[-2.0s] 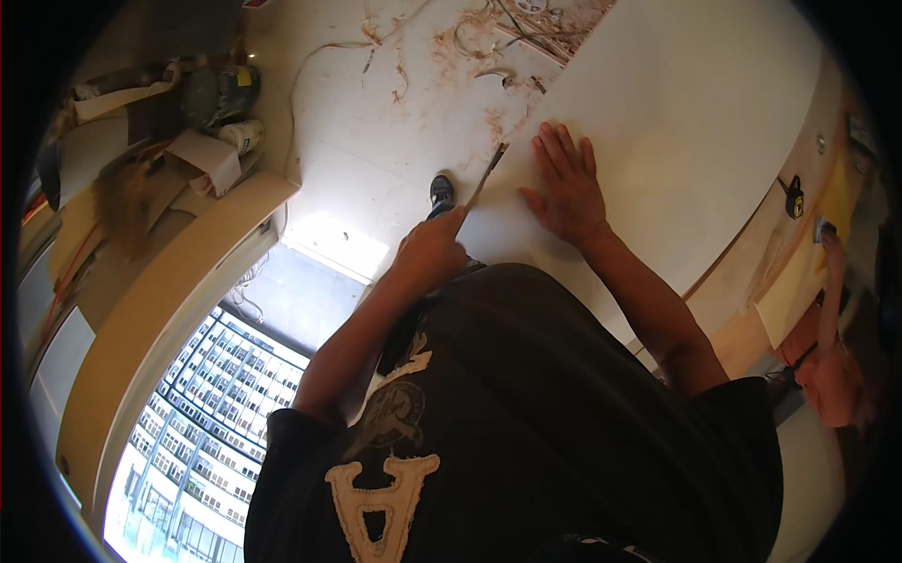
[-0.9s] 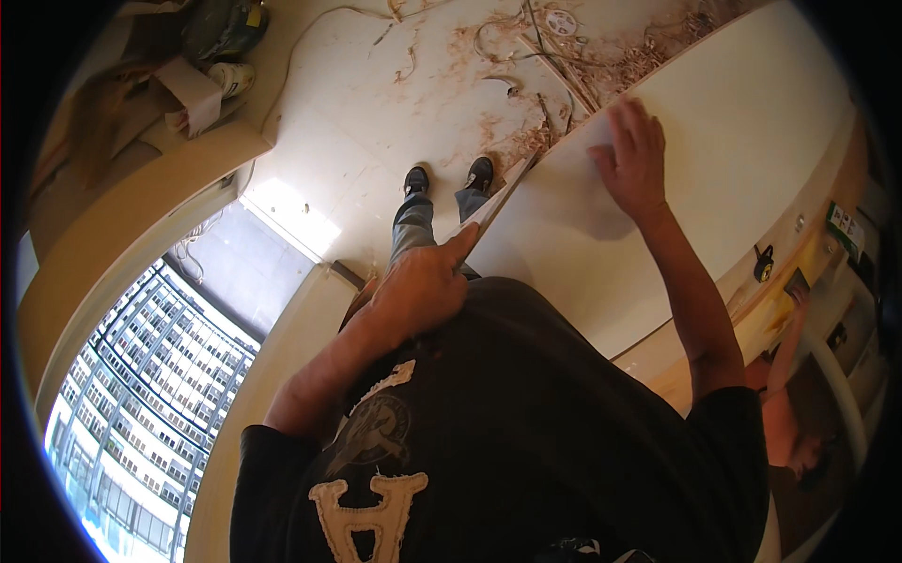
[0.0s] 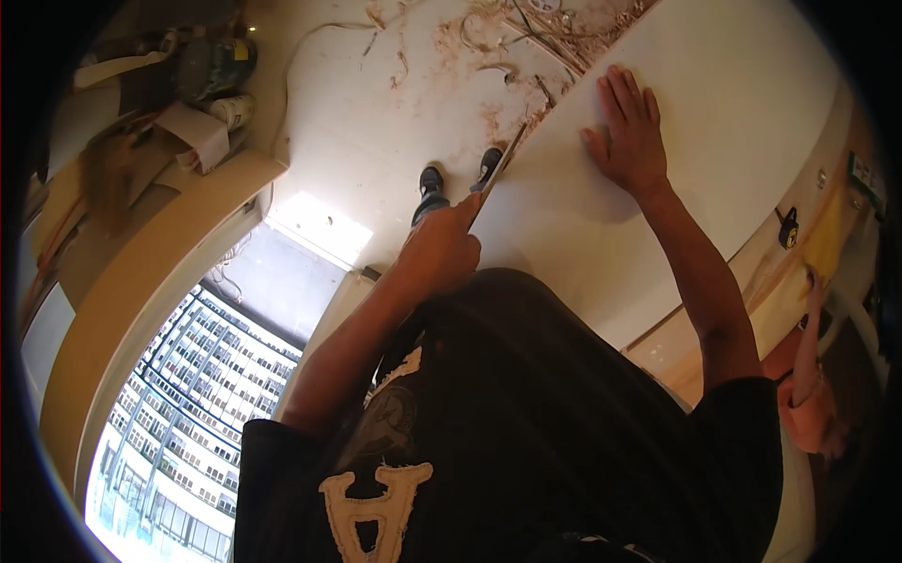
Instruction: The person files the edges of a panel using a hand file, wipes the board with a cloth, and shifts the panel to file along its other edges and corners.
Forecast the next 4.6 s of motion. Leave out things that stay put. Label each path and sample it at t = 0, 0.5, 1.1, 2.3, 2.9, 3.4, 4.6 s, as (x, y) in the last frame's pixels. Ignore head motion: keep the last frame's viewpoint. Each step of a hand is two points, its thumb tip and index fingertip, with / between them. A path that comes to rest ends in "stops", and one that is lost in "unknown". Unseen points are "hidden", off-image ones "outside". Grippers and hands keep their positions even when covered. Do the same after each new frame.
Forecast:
metal hand file with black and yellow handle: (479, 200) (472, 208) (466, 218) (458, 222) (454, 226) (388, 225) (404, 221)
left hand: (464, 242)/(474, 198) (452, 243)/(465, 204) (448, 262)/(459, 220) (444, 259)/(454, 221) (439, 263)/(449, 224) (390, 261)/(385, 226) (405, 258)/(399, 218)
right hand: (589, 132)/(603, 85) (588, 132)/(603, 84) (592, 128)/(605, 81) (591, 129)/(606, 83) (590, 127)/(605, 81) (511, 213)/(488, 194) (483, 214)/(487, 208)

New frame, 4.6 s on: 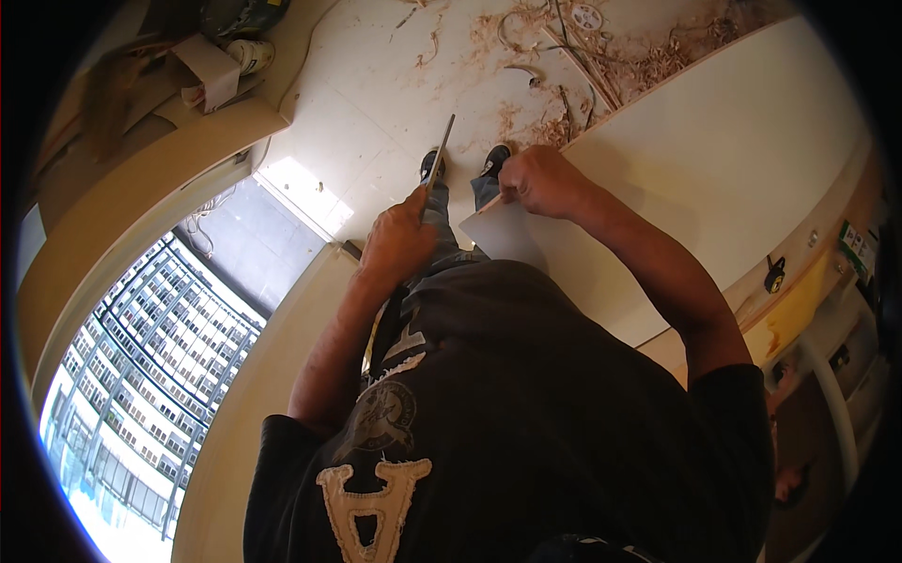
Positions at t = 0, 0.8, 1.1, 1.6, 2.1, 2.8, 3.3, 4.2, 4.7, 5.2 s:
metal hand file with black and yellow handle: (427, 190) (485, 214) (484, 212) (477, 210) (519, 178) (580, 133) (561, 133) (426, 187) (414, 187) (407, 197)
left hand: (422, 227)/(420, 186) (470, 246)/(483, 207) (462, 246)/(476, 216) (461, 244)/(472, 207) (494, 220)/(503, 182) (577, 152)/(574, 126) (553, 147)/(554, 124) (426, 205)/(432, 182) (418, 207)/(416, 179) (409, 214)/(415, 192)
right hand: (508, 199)/(513, 195) (519, 208)/(571, 139) (517, 209)/(567, 140) (516, 209)/(566, 142) (616, 146)/(661, 108) (667, 131)/(710, 110) (666, 129)/(707, 107) (598, 152)/(593, 141) (581, 144)/(586, 147) (581, 145)/(590, 148)

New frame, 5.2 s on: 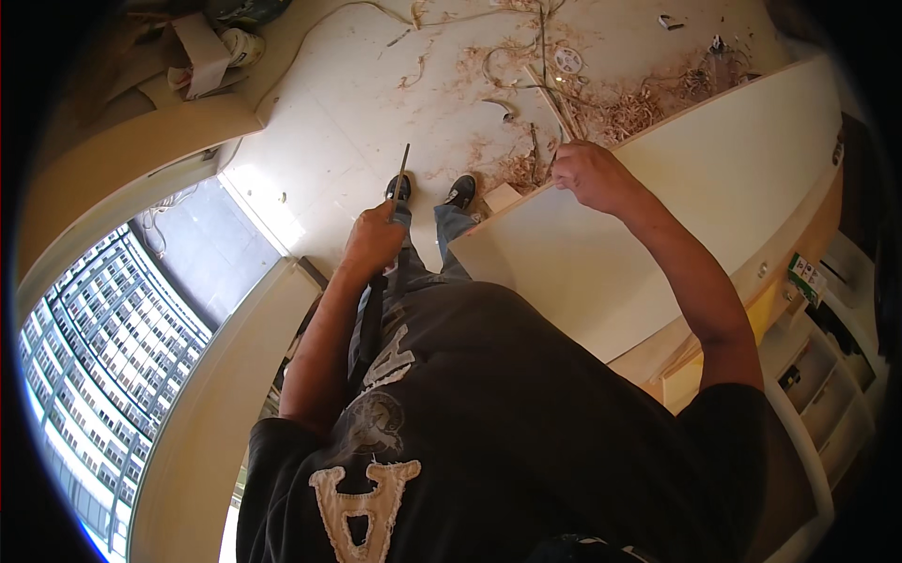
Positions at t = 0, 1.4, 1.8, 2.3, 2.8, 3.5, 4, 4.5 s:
metal hand file with black and yellow handle: (390, 214) (391, 216) (395, 214) (393, 215) (474, 235) (514, 205) (512, 203) (524, 196)
left hand: (393, 230)/(398, 210) (392, 231)/(397, 215) (395, 229)/(400, 211) (395, 231)/(401, 213) (462, 266)/(468, 222) (503, 227)/(507, 196) (505, 222)/(509, 196) (519, 214)/(522, 193)
right hand: (563, 181)/(572, 184) (561, 173)/(559, 163) (547, 186)/(548, 181) (549, 183)/(553, 183) (655, 160)/(676, 142) stops

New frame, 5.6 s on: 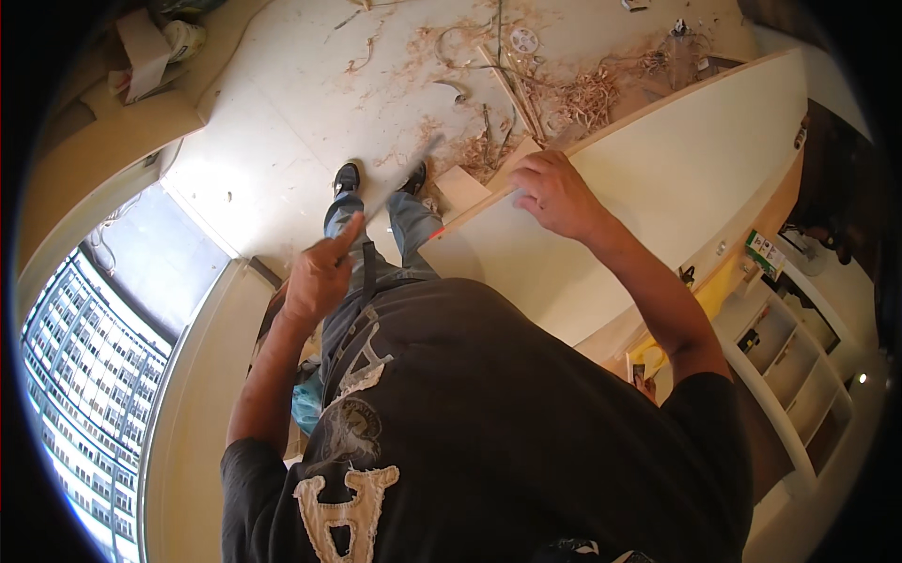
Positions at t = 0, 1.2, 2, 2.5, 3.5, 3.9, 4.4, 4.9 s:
metal hand file with black and yellow handle: (358, 227) (374, 258) (393, 244) (406, 240) (420, 249) (412, 239) (410, 237) (401, 226)
large white laminated panel: (648, 183) (648, 183) (648, 183) (648, 183) (594, 236) (580, 239) stops
left hand: (345, 259)/(354, 213) (368, 274)/(380, 245) (386, 258)/(399, 228) (402, 256)/(413, 227) (420, 277)/(409, 239) (413, 262)/(411, 225) (412, 258)/(402, 234) (409, 249)/(395, 226)
right hand: (520, 202)/(524, 190) (471, 224)/(524, 168) (472, 220)/(525, 166) (470, 220)/(528, 165) (459, 240)/(430, 221) (445, 230)/(418, 208) (448, 231)/(424, 207) (442, 226)/(426, 207)

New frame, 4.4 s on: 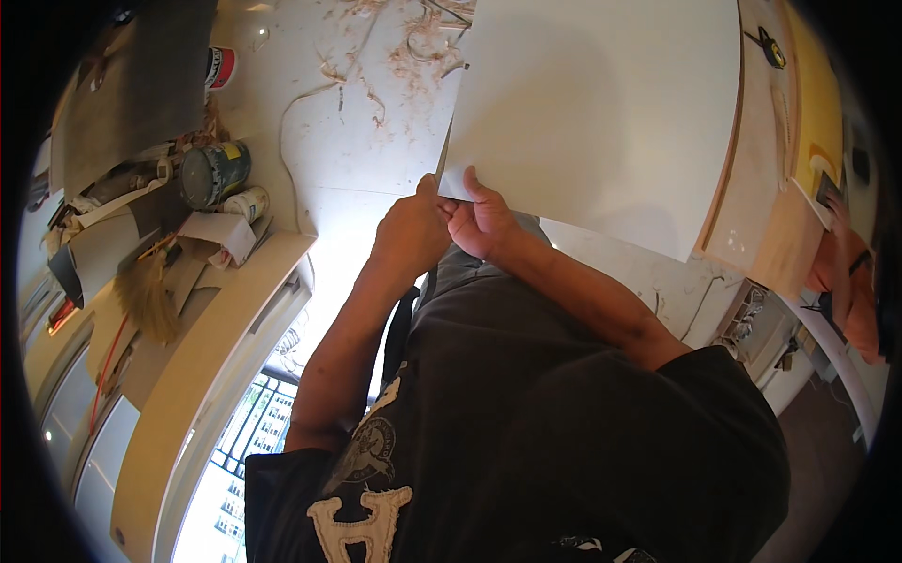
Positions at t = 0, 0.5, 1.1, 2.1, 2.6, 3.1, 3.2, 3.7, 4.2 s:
metal hand file with black and yellow handle: (433, 194) (433, 192) (436, 192) (435, 195) (431, 202) (434, 201) (434, 201) (437, 201) (398, 215)
left hand: (445, 208)/(428, 197) (454, 205)/(432, 196) (453, 204)/(435, 200) (443, 208)/(435, 182) (433, 219)/(427, 182) (435, 214)/(435, 195) (437, 216)/(434, 200) (441, 215)/(430, 188) (409, 207)/(409, 186)
right hand: (471, 167)/(448, 165) (470, 167)/(451, 164) (470, 166)/(449, 162) (470, 165)/(450, 172) (478, 163)/(442, 171) (480, 163)/(446, 168) (481, 165)/(449, 171) (478, 164)/(445, 174) (504, 178)/(463, 182)

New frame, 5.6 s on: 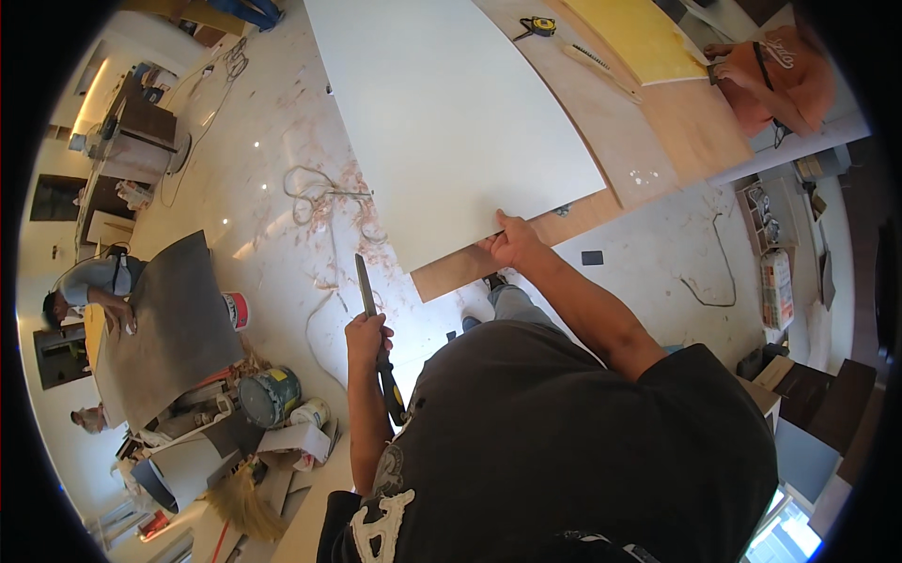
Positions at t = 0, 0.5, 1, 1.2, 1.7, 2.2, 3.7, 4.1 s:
metal hand file with black and yellow handle: (378, 335) (344, 285) (329, 223) (314, 199) (318, 194) (318, 160) (320, 83) (329, 74)
large white laminated panel: (437, 99) (426, 82) (414, 69) (417, 67) (403, 54) (392, 43) (381, 17) (380, 8)
left hand: (381, 315)/(381, 320) (350, 261)/(351, 269) (335, 196)/(336, 203) (322, 180)/(320, 179) (328, 177)/(331, 173) (325, 142)/(327, 143) (328, 73)/(327, 86) (330, 66)/(332, 86)
right hand: (499, 210)/(487, 210) (483, 174)/(474, 174) (465, 149)/(454, 155) (456, 141)/(447, 145) (443, 121)/(436, 126) (431, 100)/(425, 104) (419, 44)/(418, 58) (469, 16)/(492, 13)

